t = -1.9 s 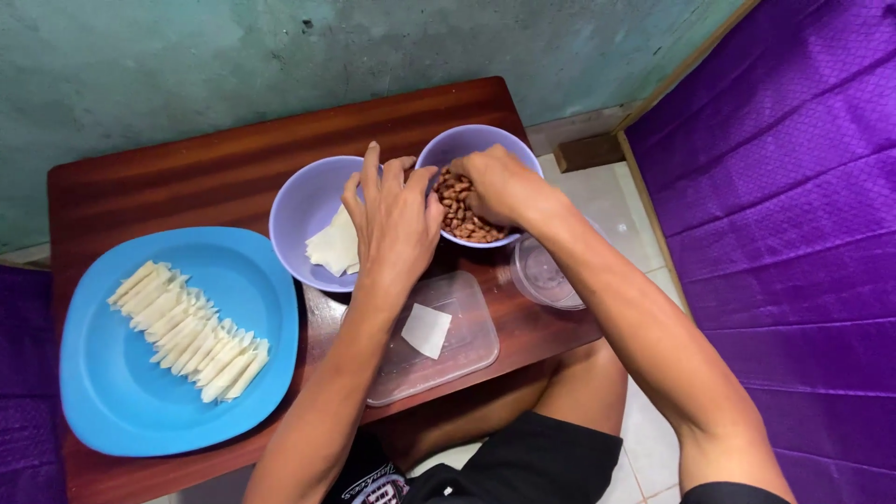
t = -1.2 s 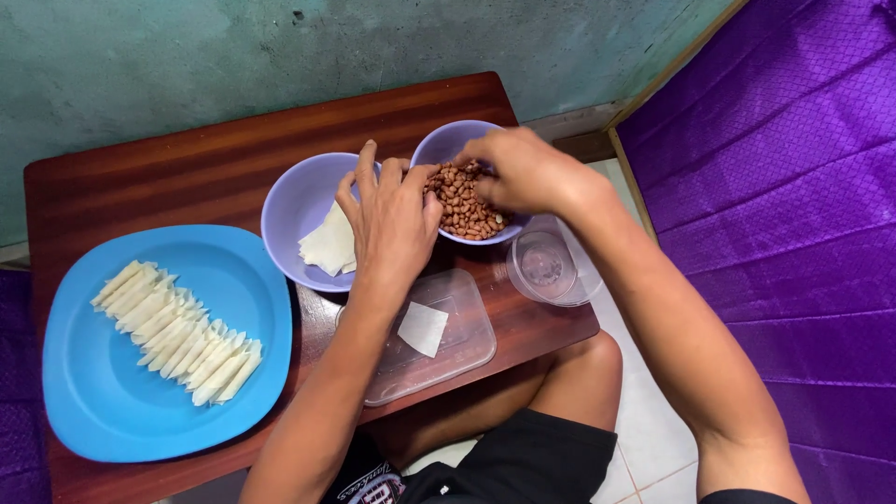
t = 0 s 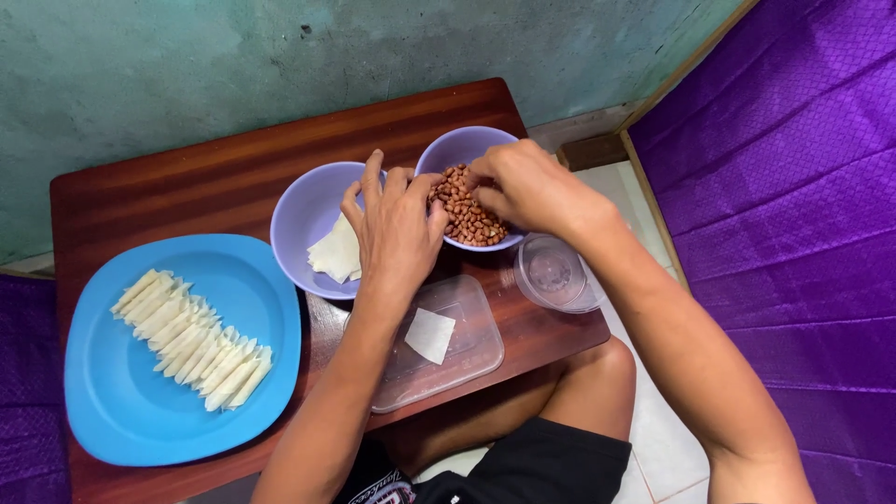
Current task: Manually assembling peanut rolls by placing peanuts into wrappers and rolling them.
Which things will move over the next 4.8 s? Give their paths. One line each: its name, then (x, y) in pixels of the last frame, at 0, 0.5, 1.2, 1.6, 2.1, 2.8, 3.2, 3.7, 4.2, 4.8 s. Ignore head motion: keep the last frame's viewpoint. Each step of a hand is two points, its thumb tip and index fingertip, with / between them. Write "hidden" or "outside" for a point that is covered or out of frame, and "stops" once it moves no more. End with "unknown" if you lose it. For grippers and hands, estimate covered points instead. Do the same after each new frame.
white square pastry wrapper: (430, 335) (430, 335) (430, 335) (412, 333) stops
left hand: (436, 207)/(435, 186) (436, 207)/(436, 184) (434, 329)/(440, 319) (419, 359)/(417, 351) (415, 356)/(416, 350) (413, 355)/(414, 349) (411, 356)/(413, 348) stops
right hand: (480, 196)/(477, 193) (477, 185)/(472, 182) (457, 343)/(444, 344) (433, 352)/(424, 346) (427, 350)/(423, 345) (425, 348)/(424, 342) (425, 350)/(419, 347) (423, 347)/(416, 343) (425, 349)/(416, 348) (423, 353)/(414, 352)

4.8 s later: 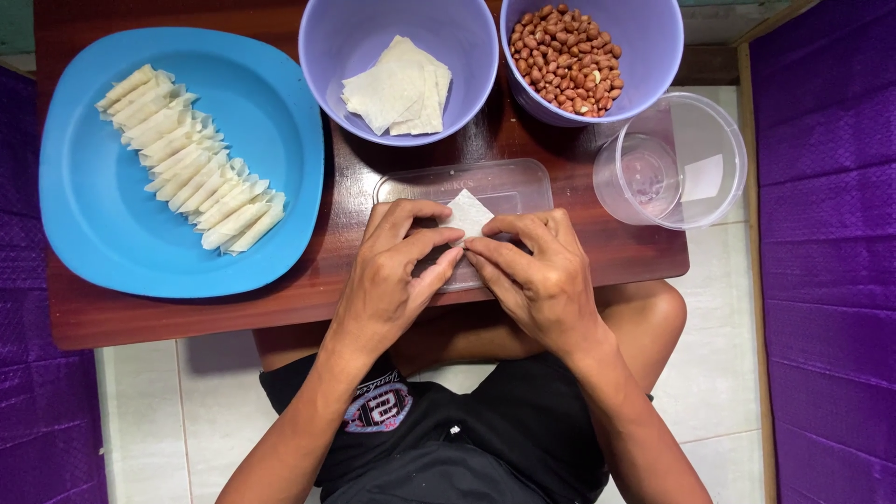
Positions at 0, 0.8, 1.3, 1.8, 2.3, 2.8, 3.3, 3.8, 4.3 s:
left hand: (461, 249)/(461, 236) (461, 246)/(464, 235) (462, 245)/(463, 237) (464, 242)/(461, 238) (463, 241)/(461, 237) (466, 243)/(461, 240) (462, 237)/(459, 231) (459, 236)/(458, 229) (436, 221)/(441, 198)
right hand: (475, 249)/(466, 246) (470, 239)/(468, 235) (473, 236)/(470, 234) (472, 242)/(468, 241) (475, 237)/(470, 234) (476, 244)/(473, 243) (475, 234)/(472, 233) (475, 231)/(472, 232) (475, 228)/(465, 215)

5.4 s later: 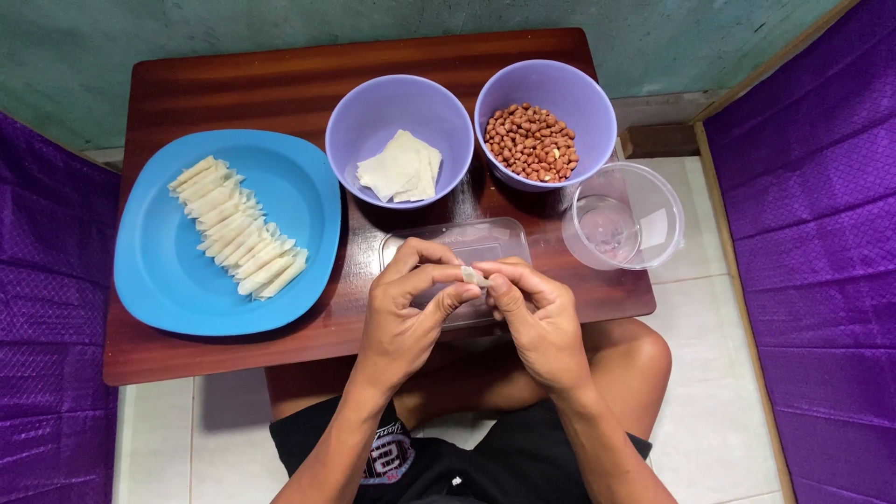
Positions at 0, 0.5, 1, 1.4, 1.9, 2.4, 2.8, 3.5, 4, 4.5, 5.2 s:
white square pastry wrapper: (473, 277) (466, 274) (469, 295) (470, 296) (486, 292) (497, 287) (474, 292) (463, 309) (440, 308) (257, 308) (228, 295)
left hand: (480, 288)/(480, 279) (484, 287)/(474, 275) (496, 322)/(490, 271) (471, 306)/(470, 277) (488, 306)/(487, 299) (487, 309)/(487, 304) (488, 306)/(484, 283) (460, 299)/(458, 298) (429, 311)/(433, 302) (228, 334)/(225, 327) (217, 303)/(218, 306)
right hand: (491, 278)/(470, 277) (482, 294)/(474, 277) (483, 307)/(470, 306) (479, 306)/(468, 306) (490, 295)/(477, 296) (501, 292)/(491, 292) (484, 304)/(474, 302) (468, 311)/(458, 307) (456, 323)/(445, 311) (270, 303)/(272, 299) (248, 281)/(260, 289)

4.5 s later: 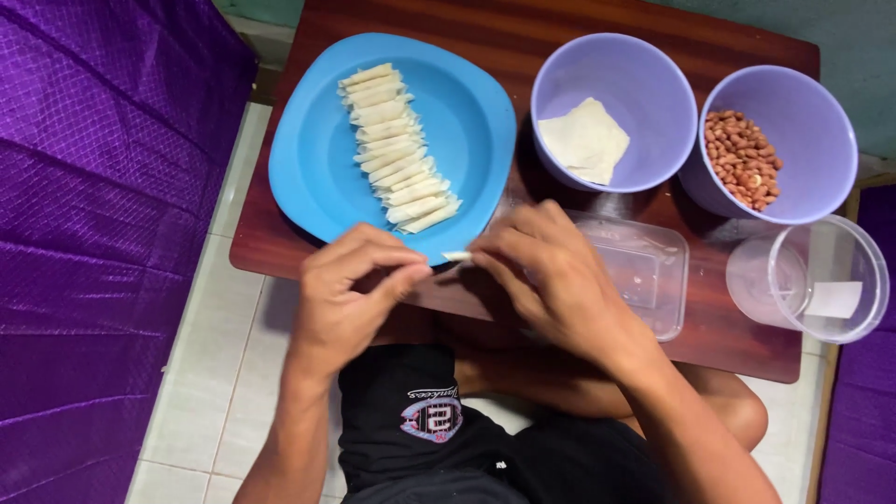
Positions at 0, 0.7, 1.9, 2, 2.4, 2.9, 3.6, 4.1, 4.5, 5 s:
white square pastry wrapper: (459, 256) (412, 228) hidden hidden hidden hidden hidden hidden hidden hidden
white square pastry wrapper: hidden hidden hidden hidden (597, 174) (598, 177) (633, 186) (669, 260) (661, 270) (637, 271)
purple bowl of wrappers: (613, 113) (613, 113) (606, 153) (598, 154) (599, 154) (603, 155) (641, 112) stops
left hand: (428, 272)/(428, 264) (405, 232)/(401, 234) (604, 153)/(612, 149) (594, 147)/(597, 144) (576, 163)/(591, 146) (576, 165)/(578, 161) (636, 183)/(646, 125) (665, 219)/(659, 207) (666, 271)/(662, 258) (652, 267)/(648, 275)
right hand: (476, 256)/(475, 252) (431, 220)/(440, 232) (599, 244)/(598, 234) (598, 242)/(596, 233) (598, 240)/(595, 235) (598, 240)/(595, 235) (666, 215)/(660, 191) (691, 261)/(689, 244) (670, 268)/(676, 253) (635, 274)/(649, 248)

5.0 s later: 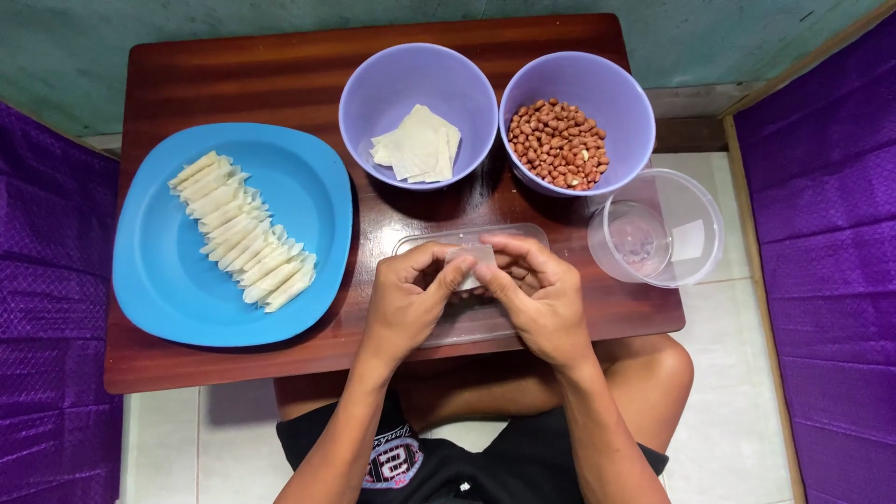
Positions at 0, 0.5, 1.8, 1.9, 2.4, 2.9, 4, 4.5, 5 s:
white square pastry wrapper: (473, 266) (468, 272) (461, 271) (462, 274) (469, 270) (478, 291) (458, 282) (477, 272) (465, 284)
left hand: (476, 261)/(480, 268) (459, 252)/(471, 271) (473, 282)/(453, 233) (470, 275)/(455, 235) (461, 266)/(453, 232) (459, 270)/(459, 242) (448, 253)/(467, 250) (408, 247)/(442, 238) (425, 250)/(455, 246)
right hand: (476, 268)/(483, 239) (487, 267)/(479, 273) (478, 281)/(488, 250) (482, 278)/(491, 247) (486, 275)/(496, 247) (479, 281)/(487, 248) (471, 283)/(476, 251) (482, 299)/(471, 275) (477, 297)/(470, 292)

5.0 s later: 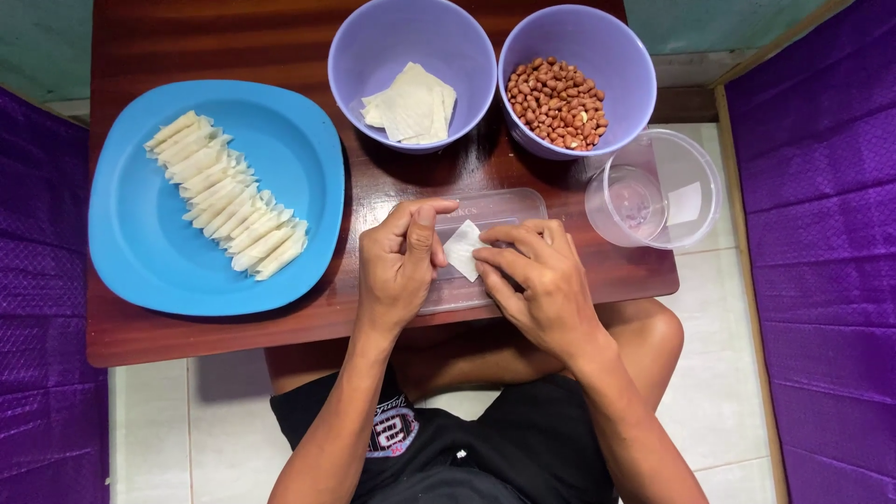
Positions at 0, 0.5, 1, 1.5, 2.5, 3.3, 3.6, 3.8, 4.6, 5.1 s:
left hand: (426, 209)/(457, 207) (480, 170)/(499, 168) (532, 80)/(534, 45) (532, 81)/(534, 50) (526, 82)/(535, 56) (526, 85)/(534, 57) (524, 84)/(533, 56) (531, 73)/(535, 47) (460, 262)/(466, 256) (460, 259)/(465, 255)
right hand: (478, 260)/(472, 255) (606, 167)/(585, 161) (542, 114)/(552, 113) (574, 64)/(596, 79) (542, 132)/(541, 87) (589, 122)/(582, 120) (600, 96)/(591, 106) (590, 123)/(587, 135) (481, 261)/(475, 261) (479, 261)/(472, 257)

